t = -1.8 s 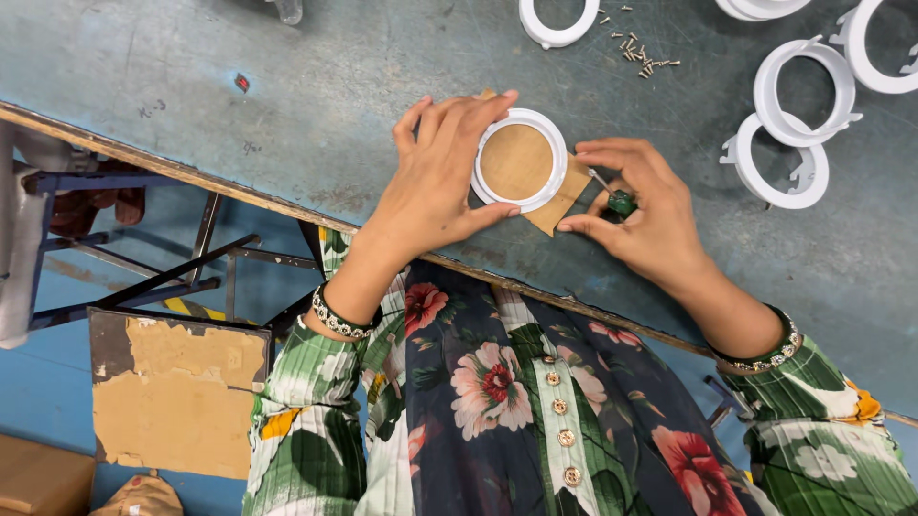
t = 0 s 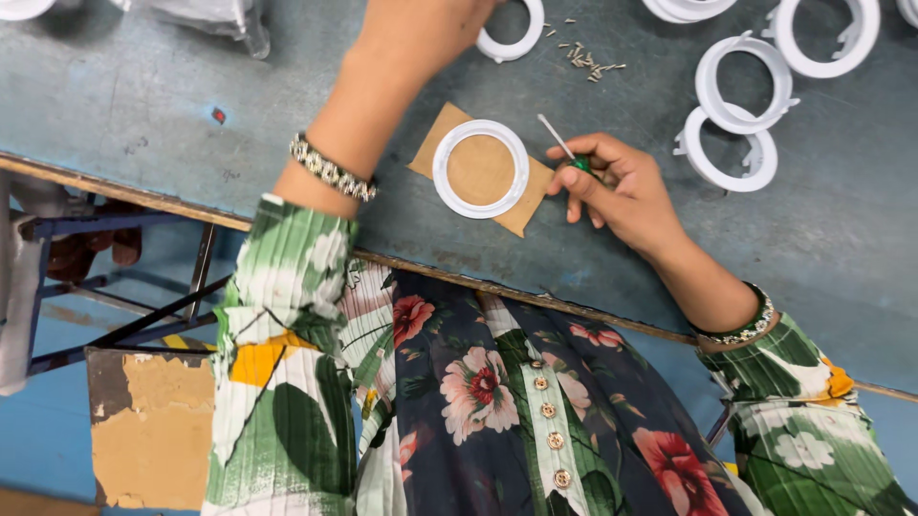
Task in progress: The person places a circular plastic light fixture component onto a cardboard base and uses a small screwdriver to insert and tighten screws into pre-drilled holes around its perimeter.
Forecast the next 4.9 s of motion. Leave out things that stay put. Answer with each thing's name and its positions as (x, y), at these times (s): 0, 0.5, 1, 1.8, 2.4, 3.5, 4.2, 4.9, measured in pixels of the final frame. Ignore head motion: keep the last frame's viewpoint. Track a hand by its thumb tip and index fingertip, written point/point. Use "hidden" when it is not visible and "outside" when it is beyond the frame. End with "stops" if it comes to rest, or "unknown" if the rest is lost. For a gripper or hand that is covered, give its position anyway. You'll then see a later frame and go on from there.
small white plastic inner ring: hidden outside (379, 104) (481, 180) stops
green-handled screwdriver: (577, 161) (575, 160) (573, 164) (583, 167) (579, 173) (556, 195) (569, 172) (628, 152)
right hand: (566, 173)/(554, 156) (565, 174)/(553, 155) (565, 179)/(554, 162) (552, 197)/(554, 174) (549, 202)/(553, 180) (530, 220)/(531, 167) (577, 202)/(550, 166) (651, 169)/(615, 145)

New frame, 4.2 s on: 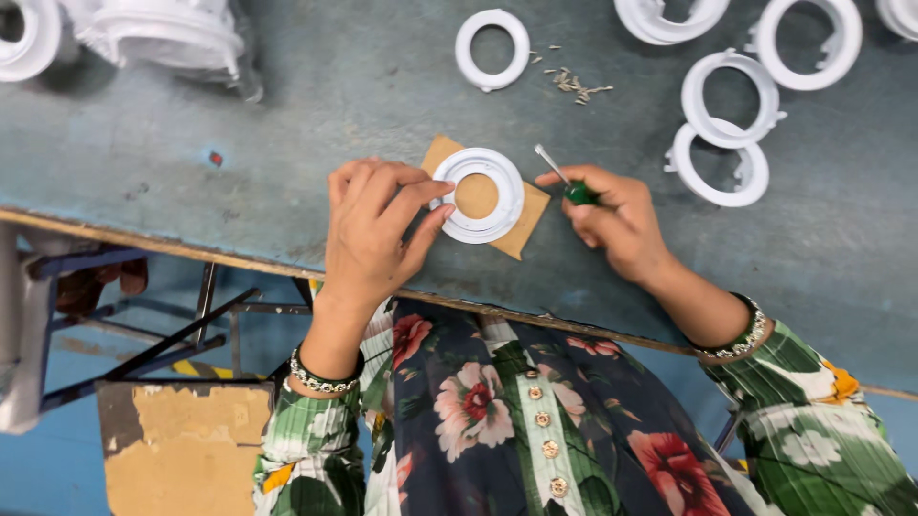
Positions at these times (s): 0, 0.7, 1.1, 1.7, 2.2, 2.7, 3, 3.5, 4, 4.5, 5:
large white plastic outer ring: (476, 195) (476, 195) (476, 195) (476, 195) (476, 195) (476, 195) (476, 195) (481, 190) (496, 186) stops
small white plastic inner ring: (476, 195) (476, 195) (476, 195) (476, 195) (476, 195) (476, 195) (476, 195) (481, 190) (496, 188) stops
green-handled screwdriver: (569, 185) (627, 164) (599, 167) (584, 187) (584, 187) (581, 187) (582, 189) (599, 188) (598, 230) (593, 229) (588, 230)
small metal screw: hidden hidden hidden (528, 155) (517, 156) (518, 171) (519, 176) (534, 171) (545, 207) stops
left hand: (453, 209)/(447, 186) (554, 72)/(553, 69) (527, 115)/(538, 90) (512, 157)/(525, 147) (505, 161)/(509, 156) (506, 173)/(507, 163) (510, 180)/(506, 170) (519, 240)/(504, 192) (524, 226)/(522, 200) stops
right hand: (578, 214)/(551, 180) (650, 180)/(615, 157) (609, 191)/(616, 155) (588, 203)/(600, 175) (591, 202)/(601, 179) (591, 202)/(595, 182) (592, 197)/(594, 184) (609, 203)/(618, 179) (607, 243)/(615, 225) (601, 242)/(609, 225) (597, 243)/(602, 223)

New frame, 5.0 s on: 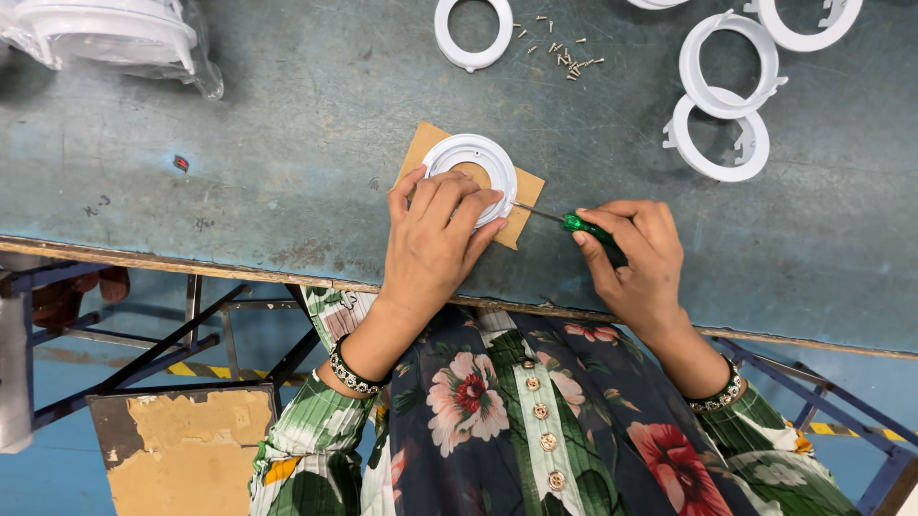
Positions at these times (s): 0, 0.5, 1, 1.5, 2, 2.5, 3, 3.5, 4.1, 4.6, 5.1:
large white plastic outer ring: (469, 181) (472, 181) (470, 179) (467, 184) (464, 187) (448, 188) (442, 189) stops
small white plastic inner ring: (469, 182) (471, 182) (469, 180) (467, 185) (464, 189) (448, 188) (442, 189) stops
green-handled screwdriver: (568, 221) (575, 219) (575, 218) (572, 218) (570, 218) (580, 216) (583, 219) (622, 180) stops
small metal screw: hidden hidden hidden hidden hidden hidden hidden hidden (582, 112) (577, 131) (577, 135)
left hand: (503, 224)/(495, 194) (503, 226)/(499, 196) (501, 222)/(497, 194) (501, 226)/(497, 199) (499, 227)/(495, 199) (403, 225)/(420, 215) (471, 231)/(465, 193) (519, 36)/(514, 30) (571, 107)/(584, 100) (563, 128)/(572, 119) (569, 132)/(562, 134)
right hand: (578, 234)/(582, 214) (566, 226)/(590, 208) (567, 225)/(592, 205) (568, 217)/(580, 205) (567, 216)/(572, 208) (570, 220)/(592, 212) (571, 224)/(591, 211) (620, 198)/(634, 175) (619, 195)/(637, 172) stops

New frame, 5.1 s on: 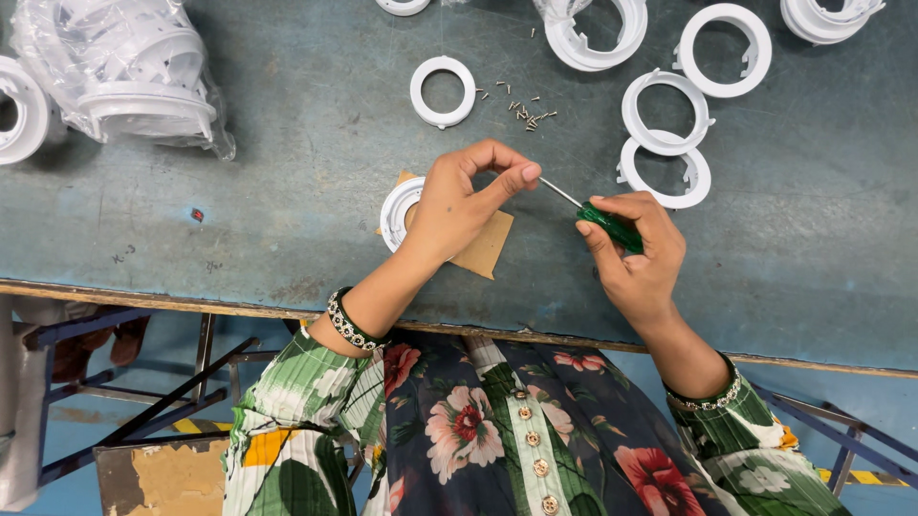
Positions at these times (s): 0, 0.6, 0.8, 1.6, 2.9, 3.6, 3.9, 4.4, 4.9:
large white plastic outer ring: (425, 219) (425, 219) (425, 219) (433, 223) (442, 210) stops
small white plastic inner ring: (425, 219) (425, 219) (425, 219) (433, 223) (442, 211) stops
green-handled screwdriver: (582, 209) (580, 211) (578, 212) (538, 236) (537, 249) stops
small metal screw: (539, 176) (538, 187) (528, 187) (491, 221) (489, 235) stops
left hand: (531, 174)/(528, 176) (539, 187)/(525, 186) (529, 210)/(517, 162) (471, 243)/(454, 219) (472, 246)/(467, 221) stops
right hand: (580, 223)/(597, 204) (578, 223)/(594, 207) (577, 224)/(591, 204) (543, 248)/(547, 226) (539, 255)/(537, 239) (529, 262)/(549, 239) (538, 250)/(543, 240) stops

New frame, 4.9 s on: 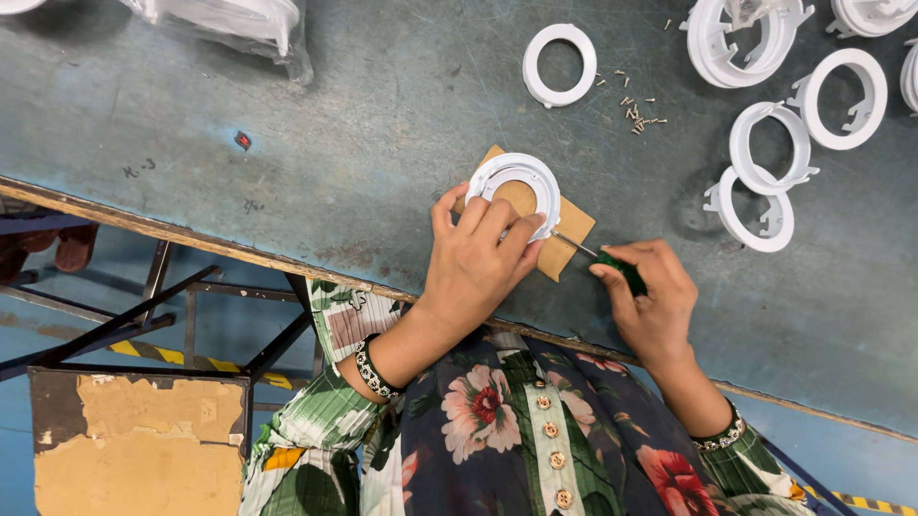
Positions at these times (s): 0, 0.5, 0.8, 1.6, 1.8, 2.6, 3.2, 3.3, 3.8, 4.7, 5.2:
small white plastic inner ring: (514, 201) (512, 199) (512, 201) (513, 202) (514, 202) (505, 208) (504, 210) stops
green-handled screwdriver: (600, 257) (597, 259) (598, 257) (600, 255) (599, 256) (589, 260) stops
small metal screw: (555, 234) (556, 233) (555, 235) (554, 234) (553, 234) (541, 235) stops
left hand: (538, 243)/(540, 217) (536, 242)/(537, 215) (537, 242)/(537, 217) (537, 244)/(537, 220) (538, 244)/(538, 220) (530, 242)/(530, 222) (530, 244)/(528, 226) (530, 245)/(528, 228) (528, 245)/(523, 232) stops
right hand: (598, 264)/(609, 250) (592, 264)/(610, 250) (605, 251)/(605, 243) (591, 261)/(611, 248) (596, 256)/(602, 249) (582, 262)/(597, 253) (578, 267)/(589, 258) (577, 271)/(601, 259) (581, 252)/(586, 256) (587, 265)/(594, 245) (586, 258)/(579, 259)

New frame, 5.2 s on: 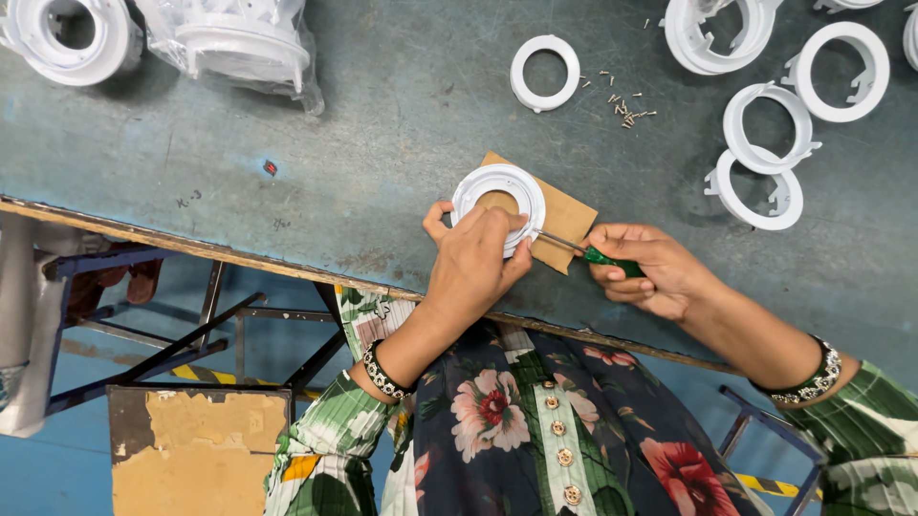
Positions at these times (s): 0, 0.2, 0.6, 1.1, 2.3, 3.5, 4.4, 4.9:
large white plastic outer ring: (498, 209) (497, 209) (496, 211) (494, 209) (492, 210) (489, 208) (493, 212) (512, 192)
small white plastic inner ring: (498, 211) (497, 210) (496, 213) (494, 211) (492, 212) (489, 211) (493, 213) (510, 192)
brown cardboard piece: (528, 214) (528, 214) (528, 214) (528, 214) (528, 214) (528, 214) (528, 214) (521, 191)
green-handled screwdriver: (588, 252) (591, 249) (584, 259) (584, 256) (584, 251) (585, 253) (594, 247) (615, 258)
left hand: (529, 242)/(517, 225) (529, 241)/(515, 223) (527, 243)/(516, 225) (528, 244)/(518, 223) (528, 244)/(514, 221) (526, 237)/(515, 220) (524, 247)/(514, 221) (509, 230)/(509, 220)
right hand: (587, 247)/(583, 249) (591, 247)/(597, 232) (587, 256)/(576, 262) (578, 267)/(582, 246) (581, 267)/(584, 241) (584, 244)/(569, 252) (609, 246)/(586, 245) (626, 258)/(604, 246)

